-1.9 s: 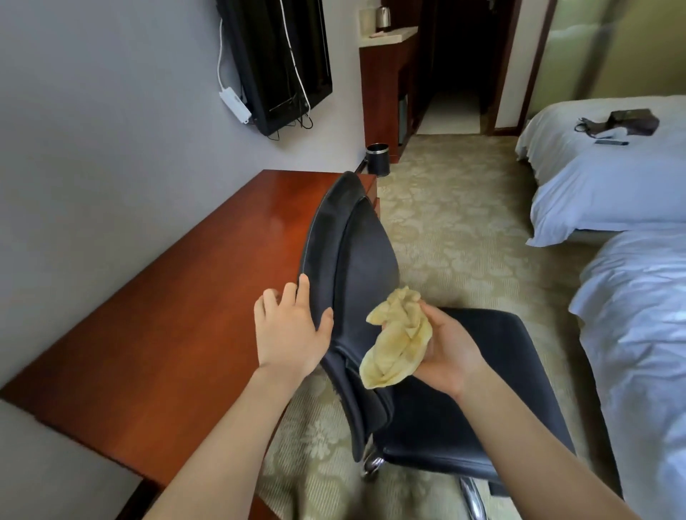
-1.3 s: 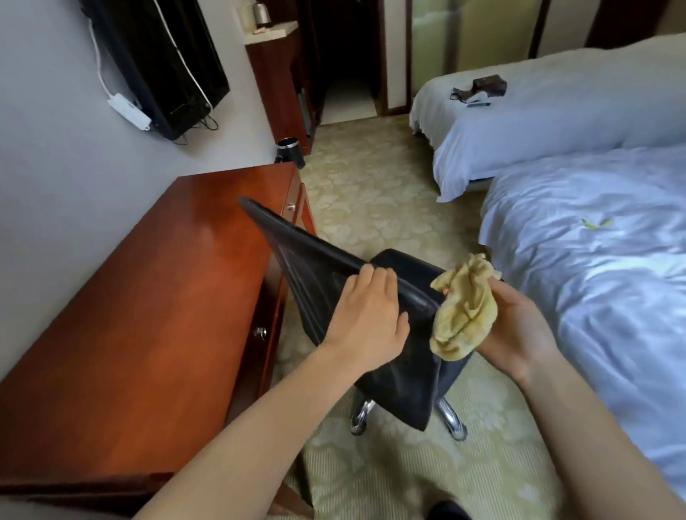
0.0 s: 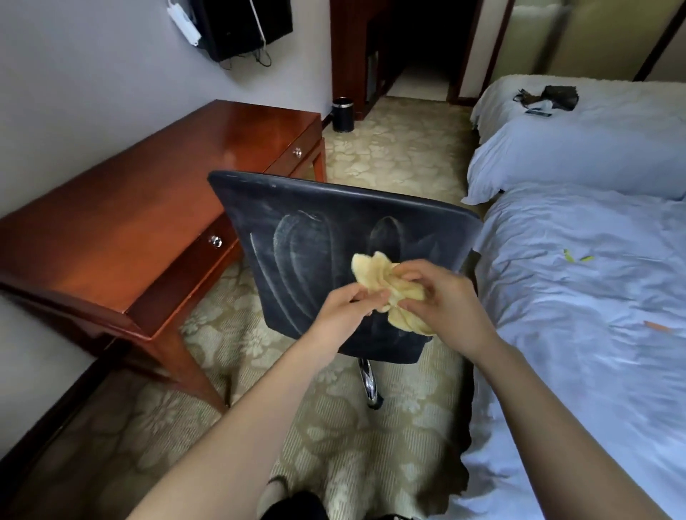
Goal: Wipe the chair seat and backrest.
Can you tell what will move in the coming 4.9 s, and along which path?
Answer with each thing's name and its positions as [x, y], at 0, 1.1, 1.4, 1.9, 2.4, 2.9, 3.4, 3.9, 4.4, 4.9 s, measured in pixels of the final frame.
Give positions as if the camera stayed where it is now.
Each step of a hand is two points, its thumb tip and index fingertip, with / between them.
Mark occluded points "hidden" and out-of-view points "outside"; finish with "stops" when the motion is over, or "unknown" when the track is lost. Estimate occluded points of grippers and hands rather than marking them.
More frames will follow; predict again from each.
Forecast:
black swivel office chair: [343, 263] [343, 263] [343, 263] [343, 263] [343, 263] [343, 263] [343, 263] [343, 263] [330, 271] [322, 272]
yellow cleaning cloth: [392, 289] [287, 276] [279, 285] [289, 317] [277, 288] [287, 298] [296, 319] [371, 269] [398, 233] [300, 222]
left hand: [388, 294]/[385, 300] [274, 258]/[287, 267] [244, 262]/[260, 276] [223, 302]/[236, 312] [280, 283]/[296, 282] [277, 271]/[297, 273] [272, 279]/[279, 270] [235, 185]/[241, 163] [243, 188]/[247, 162] [224, 184]/[240, 167]
right hand: [398, 309]/[393, 271] [296, 272]/[299, 266] [309, 275]/[301, 274] [333, 284]/[326, 279] [290, 326]/[260, 279] [326, 287]/[317, 271] [309, 288]/[279, 292] [387, 248]/[412, 242] [382, 226]/[401, 208] [266, 211]/[247, 193]

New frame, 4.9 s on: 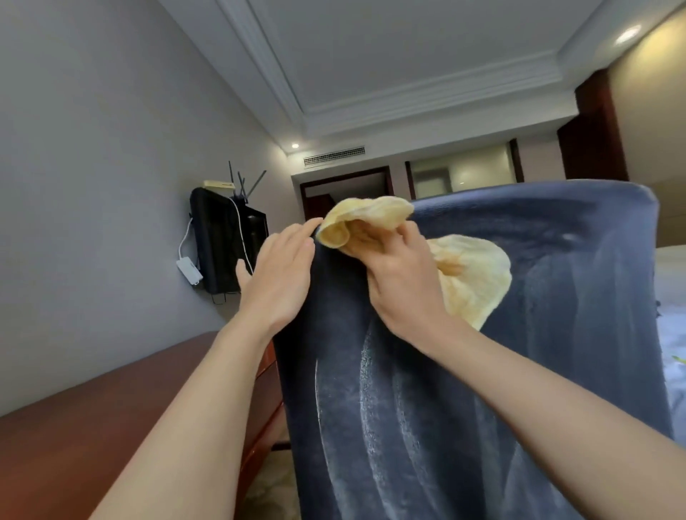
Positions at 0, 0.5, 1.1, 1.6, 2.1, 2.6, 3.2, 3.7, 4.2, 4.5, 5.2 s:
black swivel office chair: [466, 381] [453, 366] [447, 354] [451, 360] [487, 357] [496, 368] [476, 355] [480, 363] [479, 351] [487, 354] [500, 352]
yellow cleaning cloth: [429, 252] [566, 261] [483, 240] [383, 257] [635, 258] [484, 243] [398, 272] [411, 239] [360, 305] [422, 284] [380, 335]
left hand: [302, 235]/[323, 214] [275, 253]/[292, 227] [269, 256]/[284, 229] [288, 256]/[301, 226] [323, 250]/[328, 215] [341, 253]/[352, 210] [300, 344]/[297, 315] [318, 364]/[308, 318] [337, 358]/[318, 317] [347, 352]/[341, 323] [332, 357]/[336, 322]
right hand: [370, 256]/[339, 236] [512, 257]/[505, 237] [429, 235]/[393, 211] [376, 258]/[364, 257] [625, 238]/[612, 206] [423, 236]/[398, 206] [365, 281]/[350, 280] [383, 231]/[358, 226] [320, 313]/[303, 302] [404, 286]/[388, 266] [381, 347]/[358, 332]

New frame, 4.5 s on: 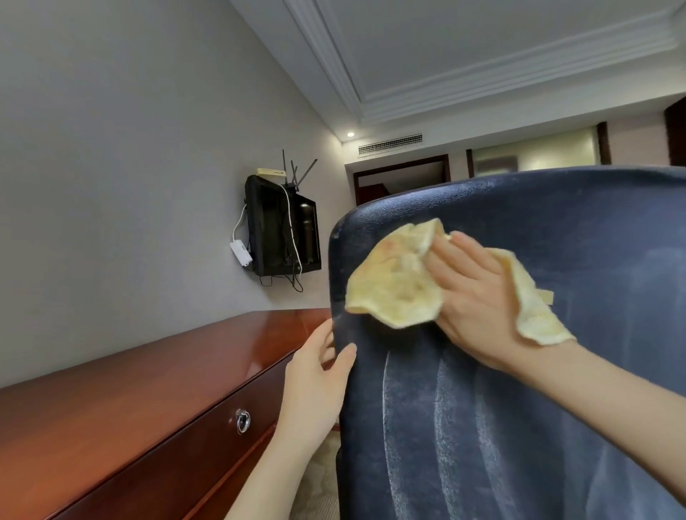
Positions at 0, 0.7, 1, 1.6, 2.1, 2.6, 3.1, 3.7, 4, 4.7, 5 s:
black swivel office chair: [514, 365] [532, 365] [539, 376] [532, 380] [513, 373] [517, 381] [514, 381] [514, 398] stops
yellow cleaning cloth: [439, 279] [390, 328] [476, 432] [403, 269] [418, 407] [405, 296] [441, 420] [399, 463] [382, 460] [396, 442] [433, 303]
left hand: [354, 342]/[351, 312] [341, 345]/[348, 311] [344, 333]/[353, 322] [345, 398]/[355, 363] [346, 391]/[339, 356] [344, 396]/[340, 358] [340, 391]/[332, 355] [381, 435]/[387, 411] [345, 415]/[361, 409] [387, 445]/[399, 396] [329, 389]/[336, 362]
right hand: [419, 279]/[405, 257] [389, 342]/[368, 323] [465, 434]/[439, 430] [376, 285]/[372, 265] [409, 400]/[419, 414] [384, 301]/[378, 288] [416, 419]/[395, 430] [352, 323]/[353, 358] [369, 314]/[342, 337] [392, 424]/[397, 403] [428, 322]/[436, 303]

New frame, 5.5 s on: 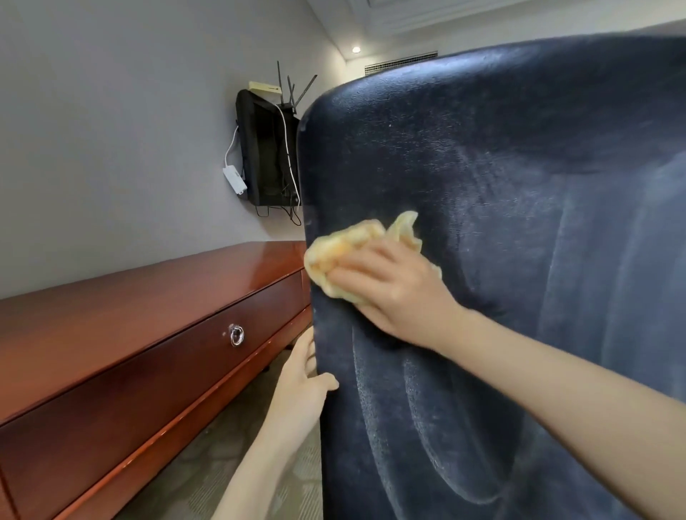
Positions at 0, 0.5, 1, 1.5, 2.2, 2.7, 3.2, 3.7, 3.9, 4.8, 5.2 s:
black swivel office chair: [498, 289] [491, 286] [472, 282] [505, 285] stops
yellow cleaning cloth: [359, 255] [398, 325] [315, 231] [396, 386] [432, 178] [454, 438] [468, 212] [451, 309] [459, 395] [495, 204] [475, 410]
left hand: [329, 385]/[336, 326] [329, 379]/[328, 325] [316, 379]/[323, 323] [313, 386]/[313, 327] [377, 338]/[352, 240] [343, 319]/[342, 232] [351, 307]/[339, 228] [388, 310]/[370, 244] [382, 305]/[366, 244] [404, 297]/[367, 245] [388, 295]/[361, 238]
right hand: [351, 283]/[340, 279] [402, 321]/[388, 338] [319, 253]/[306, 257] [407, 378]/[386, 387] [421, 204]/[415, 197] [465, 444]/[462, 450] [473, 204]/[448, 219] [443, 346]/[430, 327] [483, 434]/[467, 423] [447, 227]/[444, 211] [464, 419]/[452, 429]

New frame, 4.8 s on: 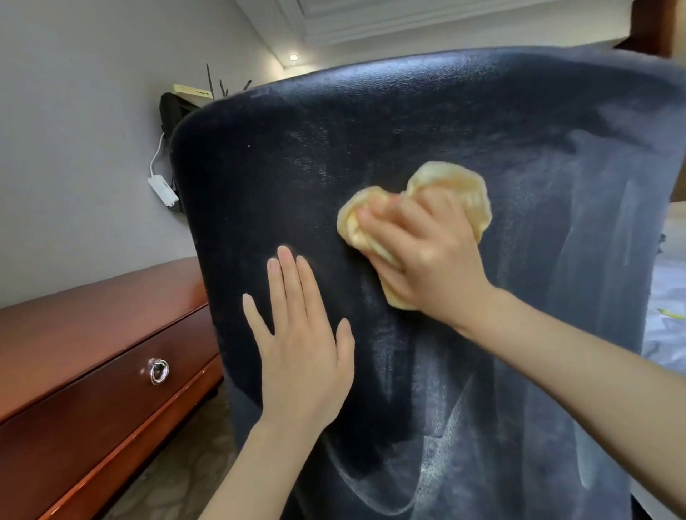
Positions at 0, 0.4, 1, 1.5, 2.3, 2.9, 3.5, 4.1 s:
yellow cleaning cloth: [416, 214] [415, 422] [450, 199] [369, 326] [454, 186] [444, 316] [497, 279] [453, 270]
left hand: [336, 315]/[293, 261] [318, 314]/[284, 255] [301, 319]/[267, 257] [290, 338]/[258, 271] [325, 347]/[320, 278] [327, 349]/[324, 281] [334, 350]/[342, 277] [330, 353]/[345, 276]
right hand: [372, 240]/[369, 223] [405, 436]/[396, 445] [407, 199]/[388, 196] [356, 335]/[350, 338] [423, 198]/[401, 196] [417, 344]/[411, 334] [474, 298]/[448, 294] [417, 285]/[410, 281]

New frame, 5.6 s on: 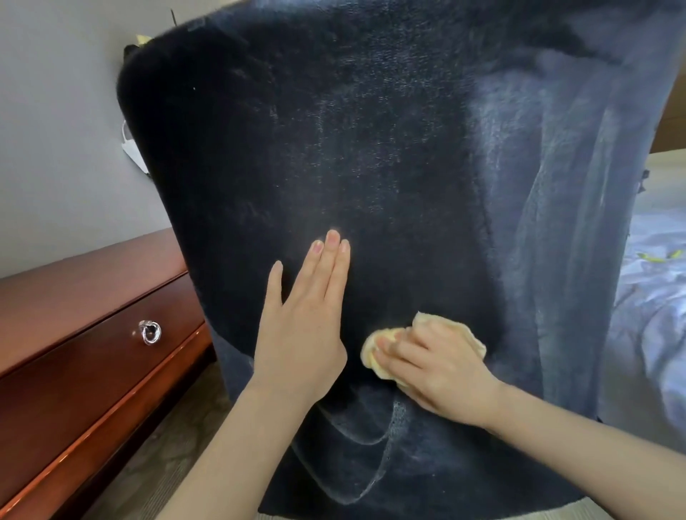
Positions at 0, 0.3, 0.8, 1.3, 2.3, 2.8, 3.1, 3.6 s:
yellow cleaning cloth: [416, 345] [473, 338] [556, 50] [433, 294] [458, 71] [467, 283] [511, 368] [557, 74]
left hand: [320, 310]/[333, 231] [320, 311]/[328, 235] [296, 317]/[305, 240] [308, 321]/[313, 239] [390, 290]/[384, 222] [374, 286]/[369, 223] [379, 287]/[371, 224] [388, 283]/[371, 225]
right hand: [399, 362]/[393, 357] [459, 354]/[439, 360] [495, 59]/[476, 61] [408, 311]/[407, 313] [417, 81]/[397, 90] [437, 305]/[433, 310] [507, 378]/[490, 398] [508, 86]/[480, 95]

